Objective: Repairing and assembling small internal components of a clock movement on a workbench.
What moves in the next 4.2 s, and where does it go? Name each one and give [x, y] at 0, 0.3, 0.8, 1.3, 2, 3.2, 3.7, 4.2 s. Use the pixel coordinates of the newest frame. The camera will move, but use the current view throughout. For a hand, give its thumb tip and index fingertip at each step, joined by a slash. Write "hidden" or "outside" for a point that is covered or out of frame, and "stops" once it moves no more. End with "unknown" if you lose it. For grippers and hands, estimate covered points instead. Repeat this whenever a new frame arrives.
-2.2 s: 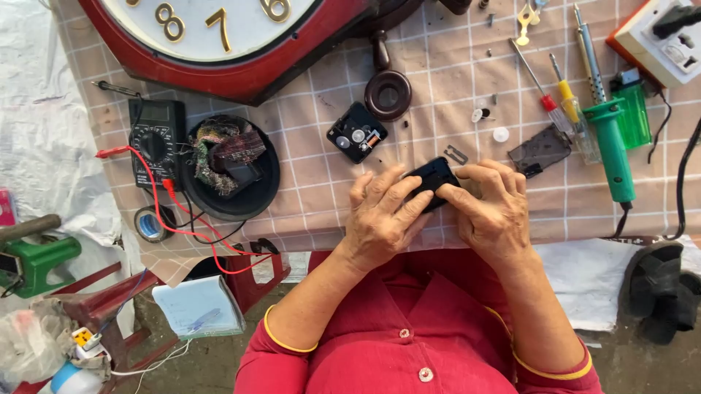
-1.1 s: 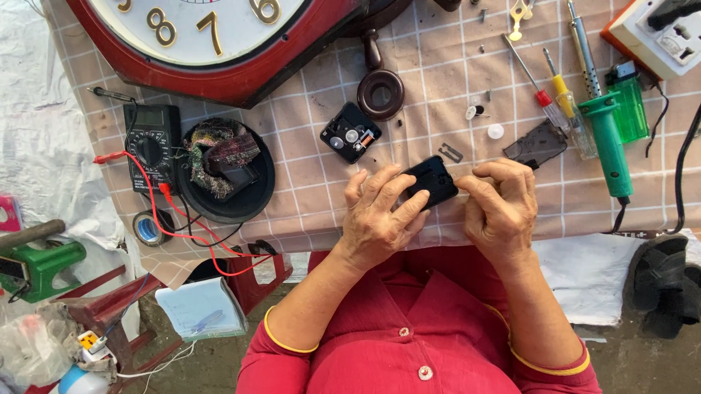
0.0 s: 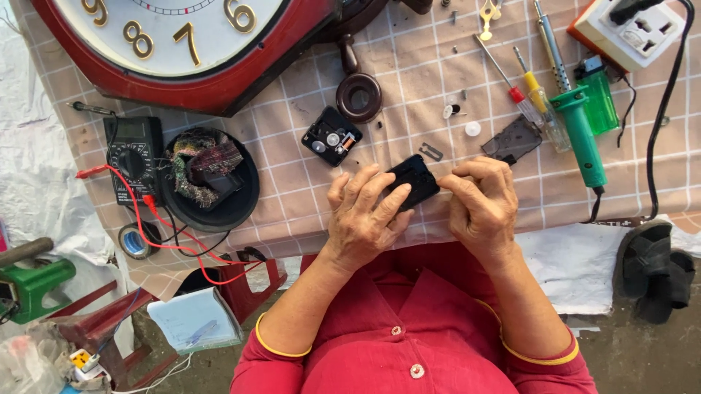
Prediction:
black plastic clock movement cover: [411, 182] [410, 183] [403, 185] [395, 187] [396, 185] [407, 179] stops
small slotted metal clip: [430, 151] [430, 151] [429, 153] [434, 158] [433, 160] [435, 158] [436, 163] [439, 172]
left hand: [413, 207]/[409, 186] [414, 209]/[404, 179] [408, 205]/[389, 168] [399, 207]/[383, 175] [399, 205]/[383, 171] [406, 202]/[392, 167] stops
right hand: [461, 179]/[440, 184] [461, 179]/[439, 184] [442, 155]/[432, 147] [438, 163]/[440, 159] [433, 163]/[435, 159] [435, 159]/[439, 147] [433, 161]/[443, 156] [444, 171]/[450, 167]

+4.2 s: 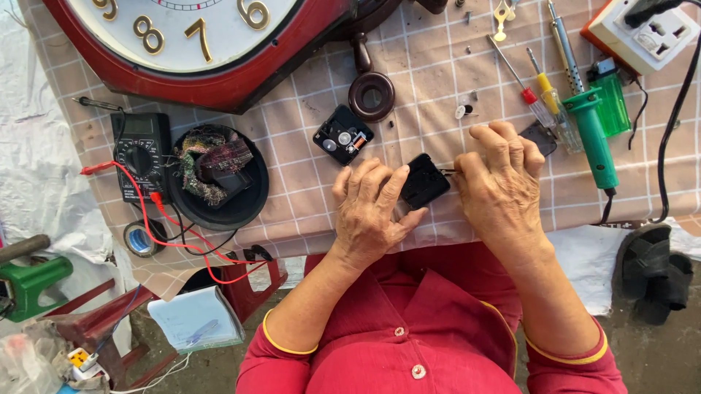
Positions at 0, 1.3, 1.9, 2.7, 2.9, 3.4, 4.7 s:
black plastic clock movement cover: [421, 181] [432, 186] [432, 186] [434, 190] [432, 189] [429, 188] [427, 193]
small slotted metal clip: [449, 172] [447, 214] [452, 230] [466, 217] [463, 194] [465, 185] [457, 184]
left hand: [427, 205]/[407, 166] [438, 214]/[441, 213] [447, 224]/[446, 227] [439, 206]/[418, 182] [447, 201]/[421, 173] [439, 197]/[424, 171] [444, 211]/[426, 182]
right hand: [455, 171]/[462, 168] [453, 217]/[454, 195] [453, 237]/[446, 212] [477, 221]/[476, 209] [474, 202]/[474, 189] [473, 192]/[476, 180] [463, 191]/[470, 180]

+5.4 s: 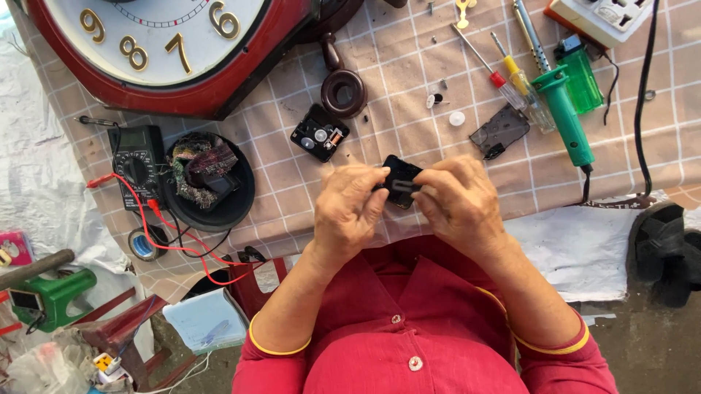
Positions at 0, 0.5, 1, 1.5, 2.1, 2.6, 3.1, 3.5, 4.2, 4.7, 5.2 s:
black plastic clock movement cover: [399, 181] [394, 182] [393, 182] [395, 182] [406, 180] [400, 179] [401, 178] [399, 178] [405, 181] [423, 182] [427, 184]
small slotted metal clip: [404, 186] [367, 178] [366, 175] [370, 175] [388, 194] [378, 181] [376, 177] [365, 177] [399, 171] [407, 178] [406, 187]
left hand: [390, 191]/[389, 170] [364, 178]/[361, 169] [366, 177]/[362, 159] [364, 174]/[364, 156] [382, 193]/[386, 177] [371, 178]/[371, 158] [370, 175]/[370, 156] [361, 175]/[362, 157] [399, 168]/[402, 156] [408, 174]/[416, 168] [401, 186]/[405, 183]
right hand: [417, 190]/[417, 180] [399, 186]/[394, 179] [393, 194]/[390, 171] [398, 191]/[396, 171] [436, 186]/[431, 180] [406, 173]/[407, 170] [399, 189]/[395, 181] [399, 185]/[386, 185] [421, 182]/[408, 181] [470, 177]/[457, 176] [452, 192]/[444, 189]

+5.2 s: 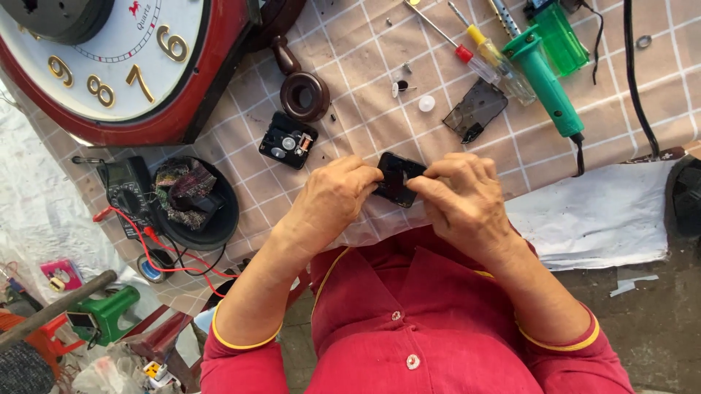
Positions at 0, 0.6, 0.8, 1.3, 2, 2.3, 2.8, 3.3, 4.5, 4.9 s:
black plastic clock movement cover: [399, 180] [395, 180] [394, 190] [393, 191] [380, 189] [386, 189] [386, 188] [389, 183] [372, 171] [376, 170]
small slotted metal clip: [381, 184] [374, 192] [374, 194] [373, 190] [341, 213] [330, 222] [335, 222] [339, 224] [331, 205] [371, 171]
left hand: [376, 184]/[379, 180] [369, 192]/[372, 192] [366, 193]/[368, 191] [364, 190]/[364, 188] [335, 212]/[337, 211] [323, 222]/[325, 219] [328, 222]/[330, 220] [331, 223]/[333, 221] [327, 205]/[328, 203] [359, 168]/[363, 165]
right hand: [422, 186]/[413, 184] [395, 184]/[381, 170] [397, 177]/[392, 175] [399, 184]/[388, 173] [366, 200]/[369, 203] [375, 217]/[366, 193] [391, 195]/[379, 181] [384, 208]/[362, 172] [402, 179]/[390, 160] [384, 169]/[377, 162]

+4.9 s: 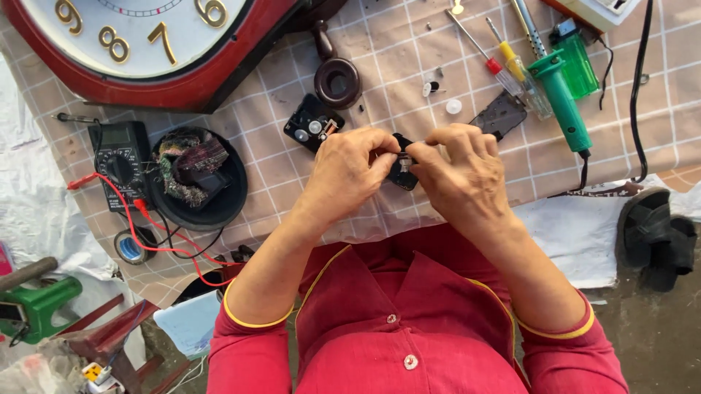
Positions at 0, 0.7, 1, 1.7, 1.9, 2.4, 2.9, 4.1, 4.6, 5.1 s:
black plastic clock movement cover: [404, 162] [399, 161] [396, 158] [393, 156] [392, 157] [395, 152] [408, 152] stops
left hand: [393, 156]/[398, 153] [394, 151]/[402, 140] [394, 180]/[394, 132] [392, 172]/[390, 140] [393, 175]/[390, 142] [382, 161]/[389, 147] [394, 174]/[393, 140] [393, 161]/[391, 146] [391, 163]/[393, 165] [384, 162]/[391, 160]
right hand: [415, 160]/[412, 151] [404, 156]/[409, 150] [408, 151]/[412, 145] [402, 152]/[409, 145] [403, 154]/[409, 148] [408, 151]/[413, 148] [438, 146]/[435, 125] [418, 153]/[417, 153] [407, 173]/[418, 156] [412, 164]/[417, 151]

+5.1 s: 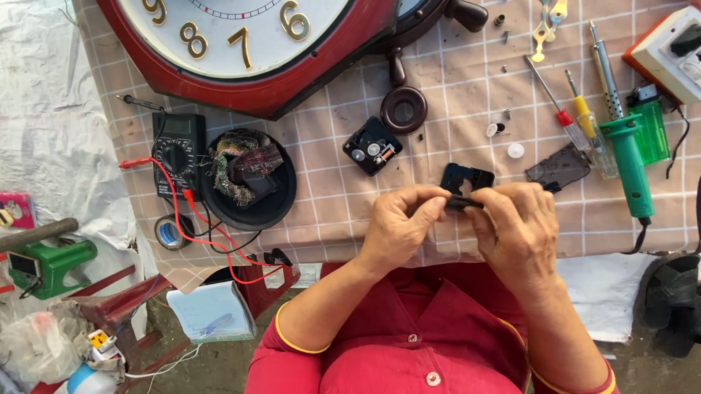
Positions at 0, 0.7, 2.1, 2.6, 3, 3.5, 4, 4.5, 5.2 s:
small slotted metal clip: [460, 200] [473, 190] [482, 174] [483, 184] [486, 187] [486, 176] stops
left hand: [441, 198]/[447, 197] [426, 197]/[426, 193] [470, 171]/[468, 173] [468, 178]/[470, 182] [483, 187]/[482, 180] [479, 175]/[477, 171] [474, 174]/[470, 170] stops
right hand: [469, 205]/[476, 193] [481, 194]/[485, 186] [504, 184]/[495, 181] [491, 185]/[493, 177] [491, 185]/[493, 181] [523, 186]/[515, 178] [523, 184]/[513, 181] [521, 185]/[511, 182] [513, 188]/[502, 185]

